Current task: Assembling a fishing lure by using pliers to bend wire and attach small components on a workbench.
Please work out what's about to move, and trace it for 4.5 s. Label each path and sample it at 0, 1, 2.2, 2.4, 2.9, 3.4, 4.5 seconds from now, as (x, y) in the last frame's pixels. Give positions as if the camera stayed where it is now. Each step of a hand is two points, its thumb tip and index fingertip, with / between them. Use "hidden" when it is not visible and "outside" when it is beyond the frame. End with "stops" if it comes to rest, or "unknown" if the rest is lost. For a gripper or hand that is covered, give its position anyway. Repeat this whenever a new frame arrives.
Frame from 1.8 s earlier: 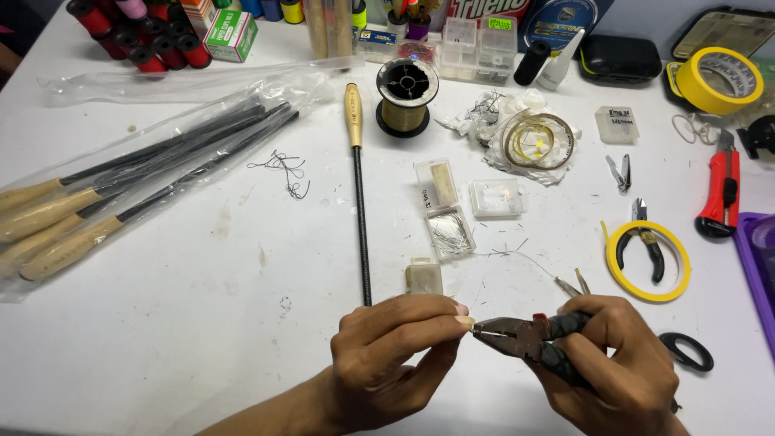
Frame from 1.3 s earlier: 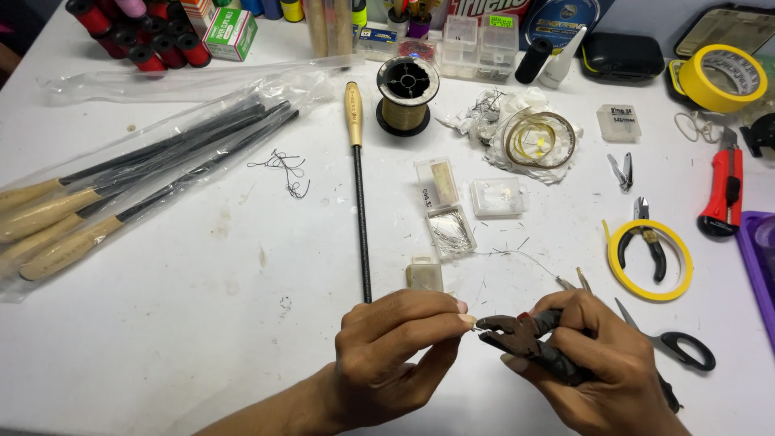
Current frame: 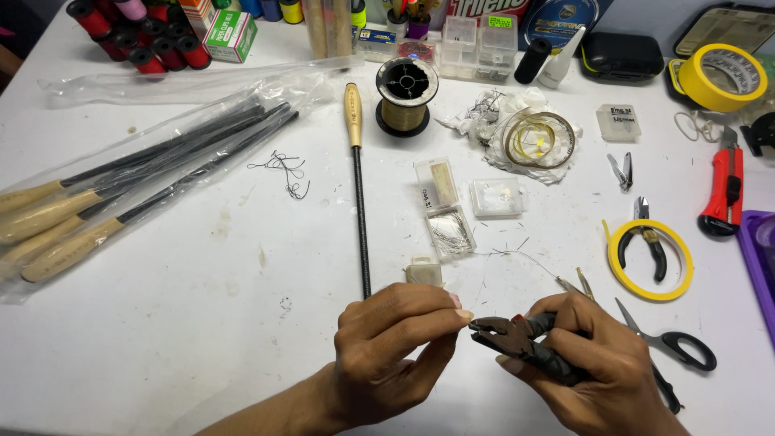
rusty combination pliers with black handles: (535, 342) (532, 343) (531, 344) (531, 345) (533, 348) (534, 350) (554, 347)
tiny bent wire piece: (472, 323) (474, 326) (475, 327) (478, 328) (480, 326) (480, 325) (484, 303)
left hand: (452, 309)/(464, 317) (452, 307)/(468, 315) (452, 310)/(467, 315) (453, 314)/(468, 320) (457, 320)/(471, 323) (457, 322)/(473, 322) (468, 308)/(476, 307)
right hand: (503, 356)/(571, 370) (501, 359)/(564, 370) (501, 362)/(560, 370) (500, 364)/(560, 372) (504, 366)/(545, 371) (503, 366)/(551, 374) (562, 360)/(535, 345)

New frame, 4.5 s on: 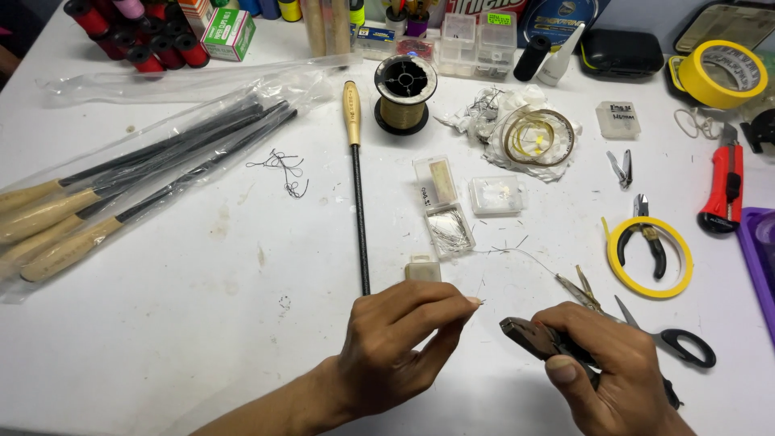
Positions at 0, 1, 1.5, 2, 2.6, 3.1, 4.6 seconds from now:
rusty combination pliers with black handles: (552, 345) (538, 336) (534, 344) (530, 344) (536, 341) (537, 336) (533, 317)
small closed yellowed plastic box: (423, 271) (423, 271) (423, 271) (423, 271) (423, 271) (423, 271) (431, 300)
tiny bent wire piece: (481, 302) (480, 309) (471, 312) (472, 313) (479, 314) (484, 309) (472, 288)
left hand: (465, 307)/(473, 306) (466, 322)/(473, 306) (462, 318)/(469, 307) (463, 318)/(471, 310) (462, 324)/(478, 306) (465, 324)/(481, 302) (438, 306)/(427, 284)
right hand: (559, 359)/(533, 343) (531, 347)/(517, 335) (503, 361)/(540, 332) (504, 362)/(518, 321) (532, 353)/(515, 340) (530, 348)/(518, 335) (519, 321)/(515, 310)

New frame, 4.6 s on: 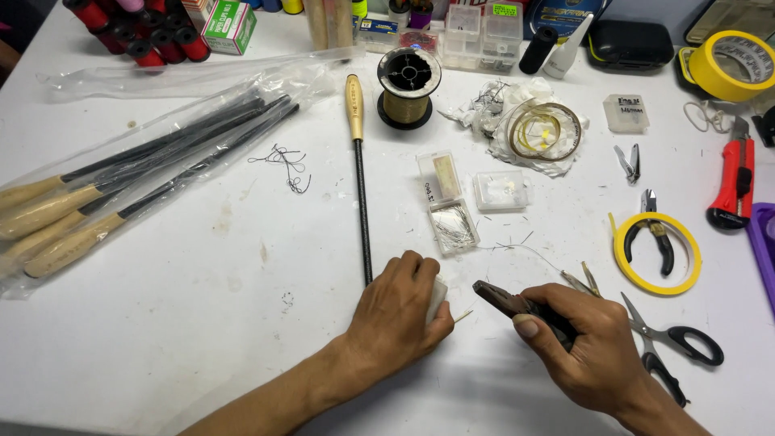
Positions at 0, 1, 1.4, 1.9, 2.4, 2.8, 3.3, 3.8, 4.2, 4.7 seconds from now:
rusty combination pliers with black handles: (538, 315) (488, 366) (487, 356) (493, 350) (531, 299) (531, 311) (528, 326) (520, 335) (539, 327) (541, 322)
small closed yellowed plastic box: (435, 298) (403, 342) (437, 308) (432, 304) (420, 307) (410, 309) stops
tiny bent wire piece: (476, 286) hidden hidden hidden hidden (473, 264) (467, 282) (475, 304) (480, 318) (474, 305)
left hand: (442, 304)/(430, 281) (414, 324)/(438, 315) (438, 311)/(433, 300) (441, 307)/(433, 292) (444, 286)/(428, 254) (466, 297)/(450, 265) (468, 301)/(460, 281) (460, 307)/(463, 303) (468, 323)/(470, 308) (464, 314)/(464, 301)
right hand: (523, 320)/(520, 308) (471, 377)/(474, 362) (457, 361)/(479, 366) (463, 356)/(477, 353) (507, 301)/(526, 287) (502, 320)/(553, 329) (494, 334)/(533, 351) (491, 355)/(531, 369) (496, 327)/(538, 331) (507, 312)/(549, 336)

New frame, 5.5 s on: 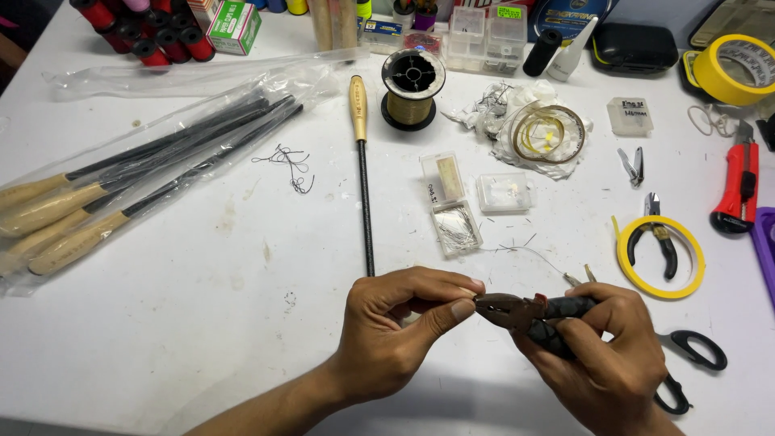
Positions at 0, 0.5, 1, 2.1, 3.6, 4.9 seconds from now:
rusty combination pliers with black handles: (542, 319) (542, 332) (542, 333) (536, 309) (516, 294) (493, 277)
small closed yellowed plastic box: (417, 309) (417, 309) (417, 309) (417, 309) (418, 282) (418, 296)
tiny bent wire piece: (477, 298) (486, 324) (483, 319) hidden hidden hidden
left hand: (469, 306)/(470, 300) (473, 329)/(475, 322) (475, 328)/(474, 318) (401, 227)/(404, 226) (460, 311)/(445, 322) (456, 341)/(455, 350)
right hand: (520, 301)/(559, 342) (507, 337)/(550, 354) (509, 338)/(560, 354) (506, 311)/(554, 332) (505, 312)/(532, 310) (489, 262)/(479, 244)

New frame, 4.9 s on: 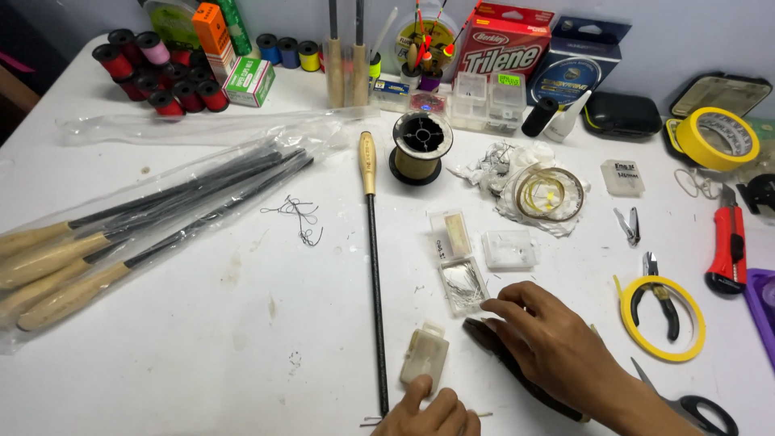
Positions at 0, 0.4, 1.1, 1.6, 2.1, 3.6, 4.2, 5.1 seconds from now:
right hand: (495, 324)/(485, 305) (481, 296)/(478, 289) (437, 289)/(440, 275) (431, 287)/(444, 282) (444, 294)/(449, 286) (441, 327)/(439, 320) (475, 289)/(460, 280) (473, 291)/(433, 290)

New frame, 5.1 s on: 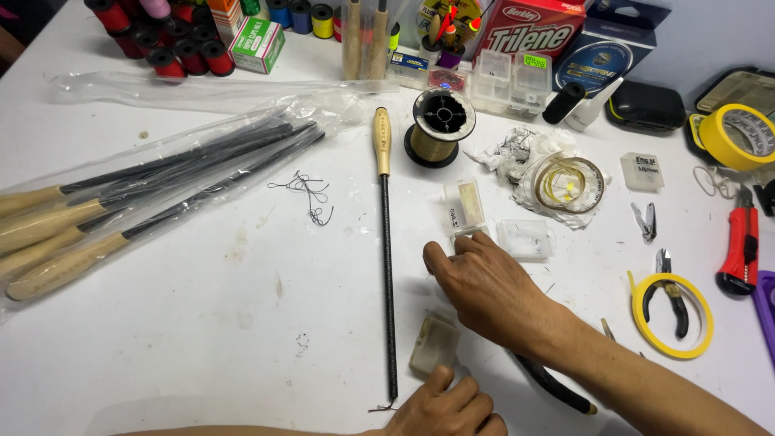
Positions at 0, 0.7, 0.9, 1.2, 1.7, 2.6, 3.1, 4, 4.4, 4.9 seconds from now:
left hand: (497, 409)/(478, 428) (494, 409)/(477, 424) (490, 407)/(477, 426) (491, 407)/(477, 423) (488, 406)/(477, 424) (488, 406)/(474, 425) (491, 407)/(476, 424) (490, 405)/(476, 423) (490, 405)/(477, 422) (473, 407)/(471, 429)
right hand: (488, 280)/(447, 277) (454, 272)/(451, 265) (456, 278)/(447, 264) (454, 282)/(444, 264) (445, 286)/(439, 251) (438, 283)/(439, 263) (439, 282)/(441, 267) (441, 278)/(445, 263) (443, 276)/(448, 266) (509, 272)/(516, 267)

